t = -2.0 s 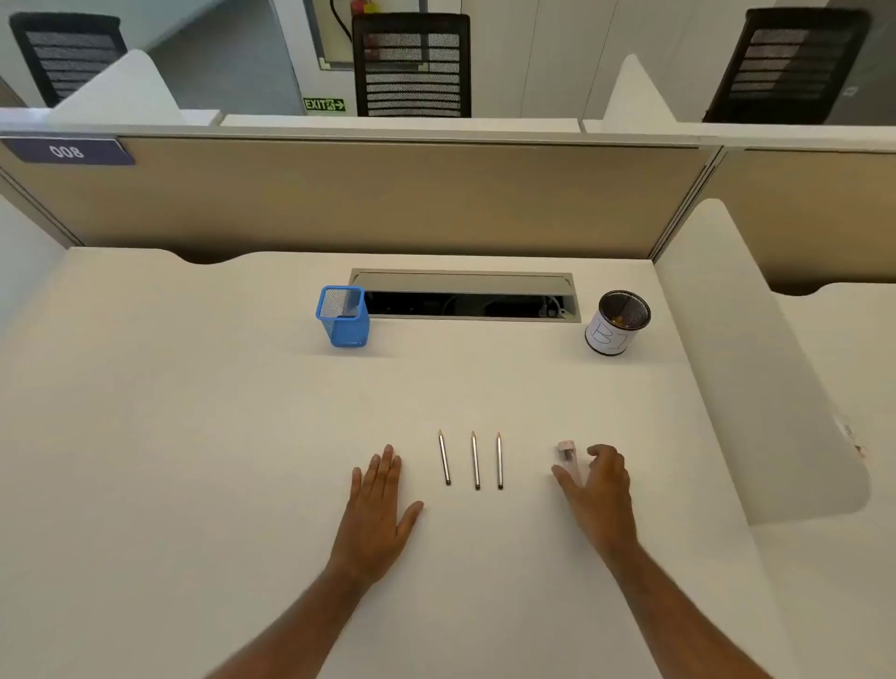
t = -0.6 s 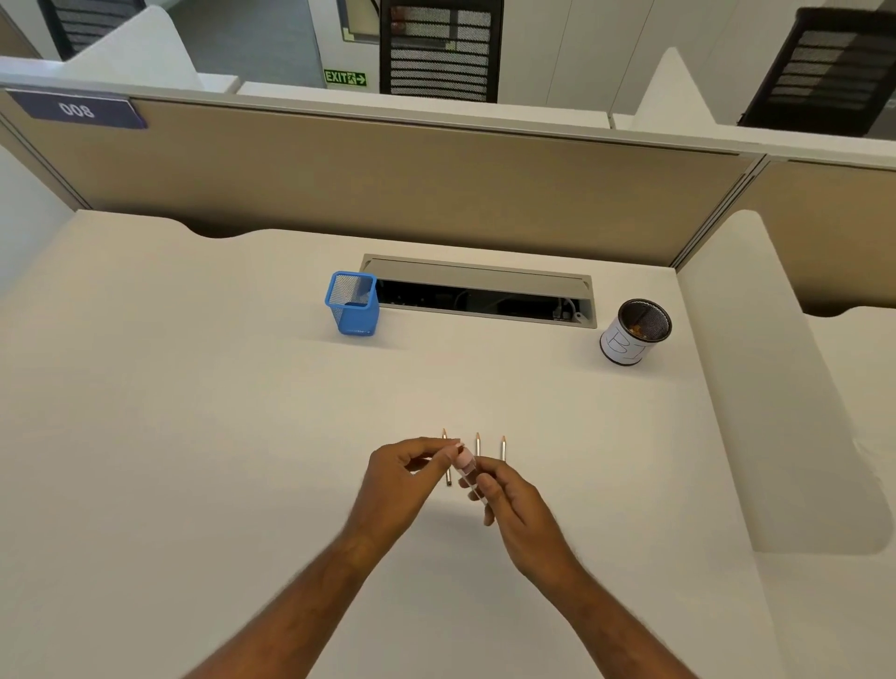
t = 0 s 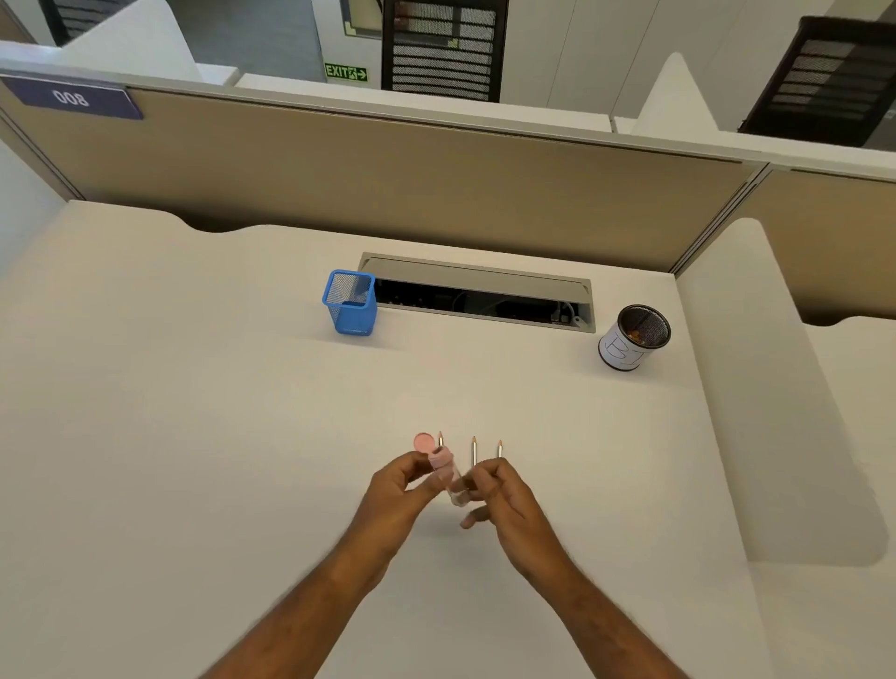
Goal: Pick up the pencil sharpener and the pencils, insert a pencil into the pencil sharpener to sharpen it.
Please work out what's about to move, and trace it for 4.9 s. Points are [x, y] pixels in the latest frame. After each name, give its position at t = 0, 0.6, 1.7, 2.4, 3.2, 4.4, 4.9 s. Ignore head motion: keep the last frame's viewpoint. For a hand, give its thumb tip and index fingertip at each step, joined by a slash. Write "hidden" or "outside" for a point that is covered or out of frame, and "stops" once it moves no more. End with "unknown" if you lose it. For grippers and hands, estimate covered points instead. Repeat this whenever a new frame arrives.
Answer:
clear pencil sharpener with pink cap: [449, 475] [415, 466] [423, 456] [428, 462] stops
silver and black pencil: [500, 454] [502, 465] [487, 463] stops
left hand: [449, 463]/[451, 451] [427, 468]/[423, 455] [416, 457]/[428, 435] [423, 466]/[423, 440] [427, 460]/[424, 441] stops
right hand: [479, 471]/[469, 483] [502, 479]/[517, 491] [507, 471]/[498, 468] [503, 466]/[494, 460] [503, 466]/[497, 462] [499, 459]/[494, 484] [506, 473]/[498, 467]

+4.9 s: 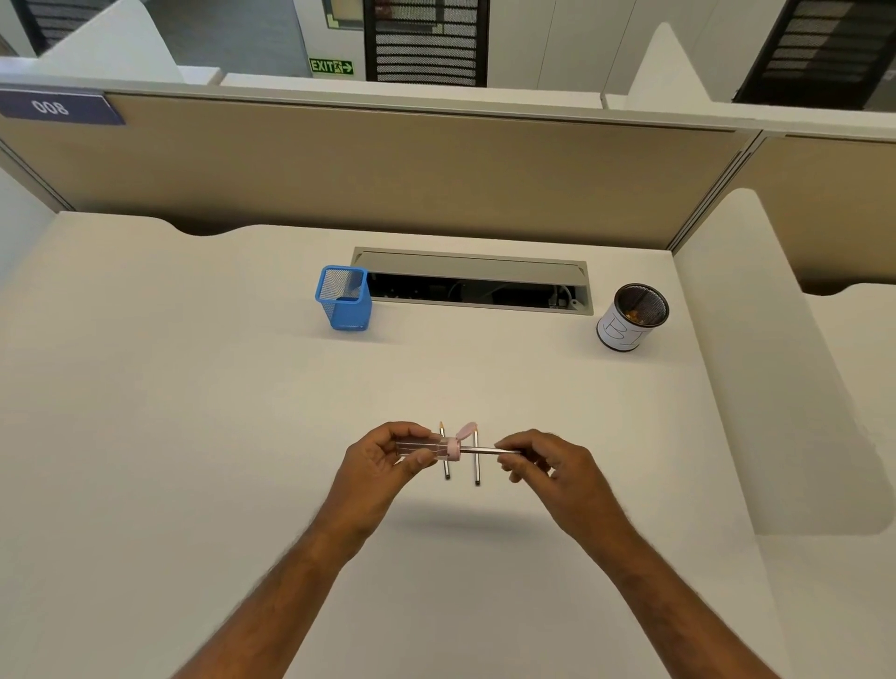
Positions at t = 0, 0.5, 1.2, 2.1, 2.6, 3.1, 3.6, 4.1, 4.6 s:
silver and black pencil: [486, 451] [485, 454] [490, 460] [491, 461] [489, 464] [486, 459] [487, 458] [488, 469] [486, 459]
right hand: [505, 459]/[498, 454] [498, 457]/[491, 443] [508, 446]/[498, 465] [500, 471]/[496, 455] [507, 453]/[497, 476] [503, 465]/[496, 471] [499, 469]/[495, 456] [503, 455]/[494, 477] [501, 463]/[495, 467]

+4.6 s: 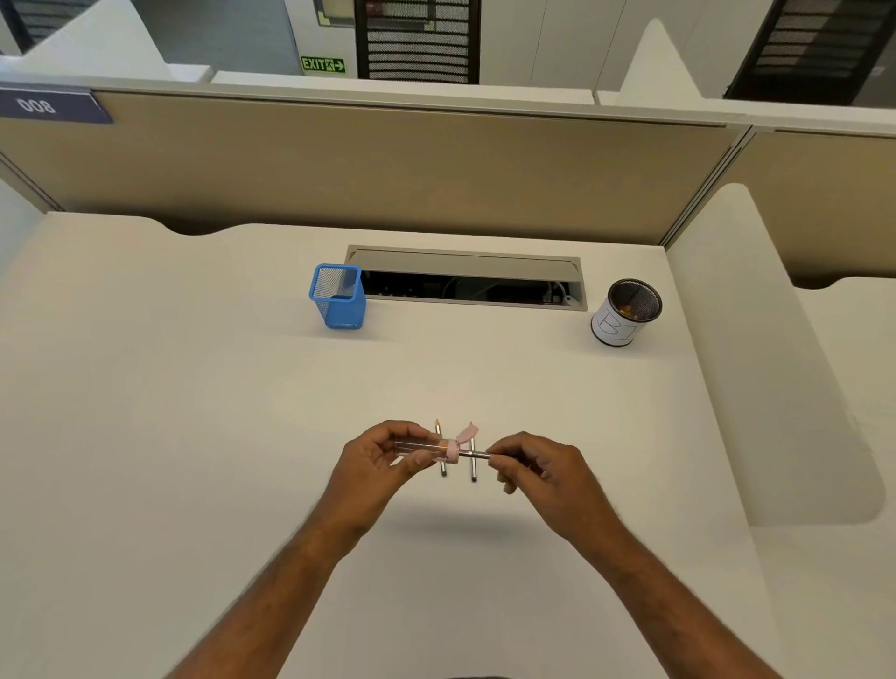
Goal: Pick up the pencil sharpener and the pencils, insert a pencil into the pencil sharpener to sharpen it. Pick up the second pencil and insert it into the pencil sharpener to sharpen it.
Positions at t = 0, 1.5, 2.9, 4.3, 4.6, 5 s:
clear pencil sharpener with pink cap: [430, 449] [395, 441] [395, 457] [419, 459] [421, 457] [424, 450]
silver and black pencil: [482, 455] [510, 458] [501, 444] stops
left hand: [426, 456]/[421, 439] [392, 457]/[387, 437] [392, 468]/[388, 451] [419, 464]/[412, 444] [421, 459]/[413, 440] [423, 452]/[416, 434]
right hand: [496, 459]/[491, 463] [507, 472]/[516, 486] [476, 461]/[490, 468] [498, 469]/[492, 481] [493, 472]/[485, 469] [496, 458]/[490, 485]

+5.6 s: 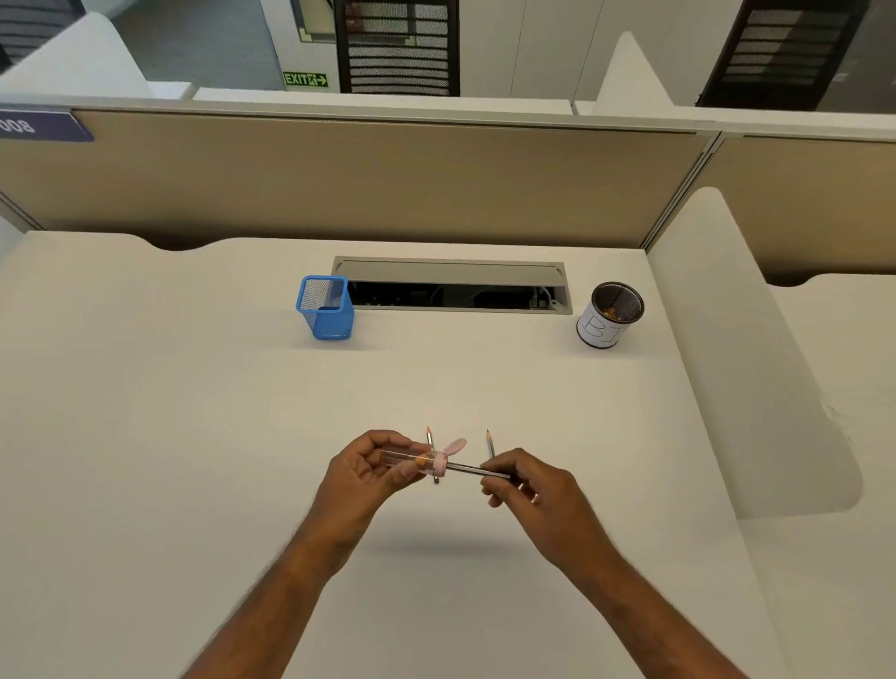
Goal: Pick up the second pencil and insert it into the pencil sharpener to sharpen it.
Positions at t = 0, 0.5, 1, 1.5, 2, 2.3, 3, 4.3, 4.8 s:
right hand: [489, 480]/[486, 479] [477, 478]/[471, 462] [486, 463]/[485, 496] [484, 477]/[478, 478] [476, 479]/[476, 454] [489, 474]/[485, 483] [488, 478]/[485, 484] [479, 479]/[478, 477] [500, 471]/[495, 504]

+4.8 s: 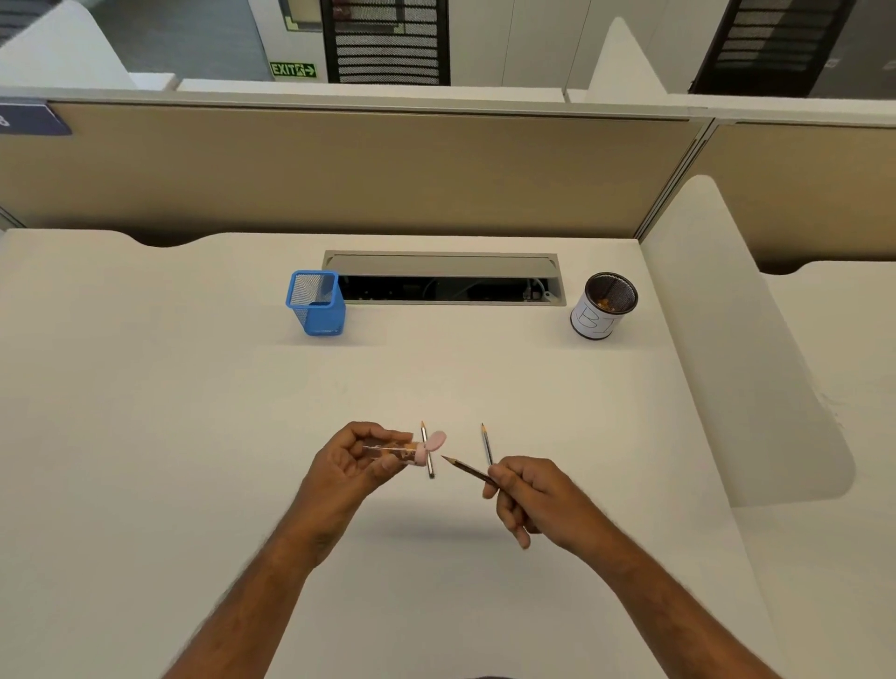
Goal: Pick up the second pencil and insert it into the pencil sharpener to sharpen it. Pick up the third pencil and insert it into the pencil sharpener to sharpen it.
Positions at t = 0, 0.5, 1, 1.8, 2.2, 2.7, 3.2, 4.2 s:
clear pencil sharpener with pink cap: [400, 452] [381, 450] [386, 454] [378, 458] [378, 457] [394, 457] [400, 460] [406, 461]
silver and black pencil: [473, 472] [514, 446] [509, 440] stops
silver and black pencil: [427, 451] [427, 451] [427, 451] [421, 443] [427, 448] [454, 466] [458, 475] [461, 477]
left hand: [403, 454]/[390, 439] [386, 459]/[371, 442] [387, 467]/[377, 449] [378, 470]/[367, 454] [383, 466]/[367, 451] [395, 464]/[384, 447] [404, 469]/[385, 445] [401, 465]/[393, 448]
right hand: [495, 465]/[490, 498] [517, 459]/[528, 475] [508, 447]/[524, 451] [425, 456]/[447, 446] [448, 468]/[455, 471] [484, 473]/[480, 473] [473, 473]/[472, 471] [475, 456]/[471, 491]

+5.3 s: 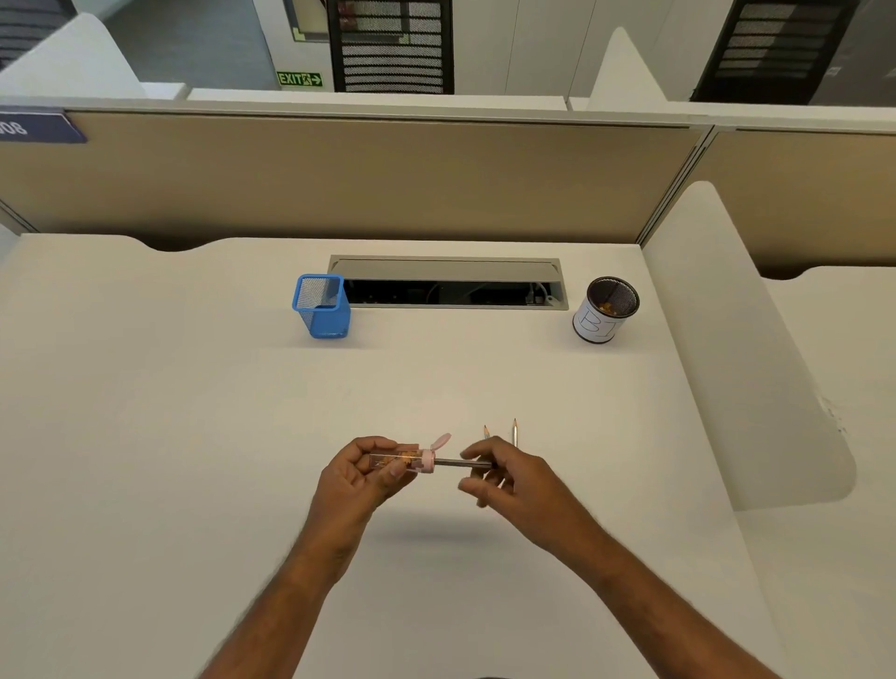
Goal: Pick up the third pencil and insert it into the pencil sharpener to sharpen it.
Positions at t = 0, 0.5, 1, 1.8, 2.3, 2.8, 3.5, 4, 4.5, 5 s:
clear pencil sharpener with pink cap: [407, 459] [410, 466] [411, 465] [412, 465] [416, 466] [413, 471] [415, 472] [411, 471] [381, 459] [380, 472]
silver and black pencil: [462, 463] [460, 474] [460, 471] [462, 472] [470, 474] [464, 478] [465, 479] [460, 477] [475, 485] [468, 462]
left hand: [410, 454]/[395, 445] [405, 467]/[399, 451] [406, 465]/[400, 449] [408, 464]/[402, 451] [414, 462]/[407, 449] [411, 469]/[404, 455] [413, 469]/[407, 455] [409, 470]/[404, 456] [377, 464]/[372, 448] [381, 480]/[369, 464]
right hand: [467, 477]/[464, 465] [472, 459]/[469, 497] [474, 473]/[467, 479] [478, 472]/[471, 481] [474, 483]/[473, 476] [474, 458]/[466, 488] [477, 462]/[470, 489] [474, 471]/[470, 487] [494, 482]/[480, 502] [468, 468]/[480, 478]

